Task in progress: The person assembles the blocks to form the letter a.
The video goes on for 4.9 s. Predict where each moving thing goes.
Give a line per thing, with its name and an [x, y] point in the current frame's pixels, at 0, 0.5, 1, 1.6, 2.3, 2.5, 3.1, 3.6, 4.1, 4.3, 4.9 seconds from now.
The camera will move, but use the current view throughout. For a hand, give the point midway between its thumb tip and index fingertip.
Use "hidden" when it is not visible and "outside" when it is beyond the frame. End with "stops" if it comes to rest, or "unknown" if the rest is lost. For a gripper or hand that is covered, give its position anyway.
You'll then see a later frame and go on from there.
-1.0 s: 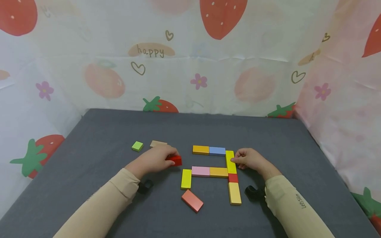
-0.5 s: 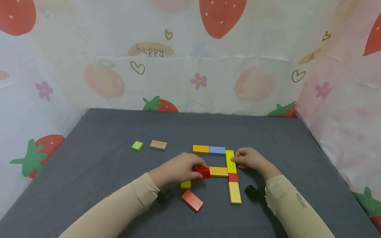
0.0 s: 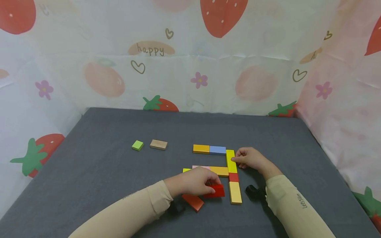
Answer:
red rectangular block: [214, 191] [217, 203] [216, 209] stops
left hand: [213, 185] [217, 196] [216, 200] [213, 204] [211, 202] [207, 195] [176, 159] [149, 144] [142, 142] stops

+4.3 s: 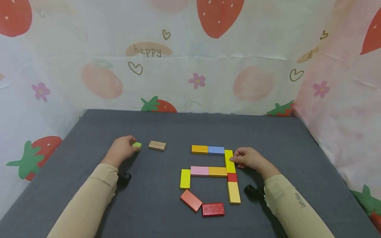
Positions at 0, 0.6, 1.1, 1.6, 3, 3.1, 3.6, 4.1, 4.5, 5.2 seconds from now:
green square block: [136, 146] [138, 148] [141, 152] [163, 153] [230, 203] [232, 204] [232, 208] stops
left hand: [139, 143] [140, 145] [143, 146] [164, 148] [225, 194] [226, 196] [226, 198] [224, 199] [222, 198] [221, 201]

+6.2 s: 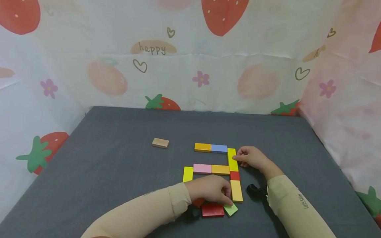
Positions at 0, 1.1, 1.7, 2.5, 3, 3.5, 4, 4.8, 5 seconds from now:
plain wooden rectangular block: [161, 143] [161, 143] [161, 143] [161, 143] [161, 145] [186, 149] [224, 176] [249, 209] [249, 210]
left hand: [223, 196] [173, 150] [155, 136] [160, 141] [161, 145] [184, 147] [218, 172] [243, 198] [243, 200]

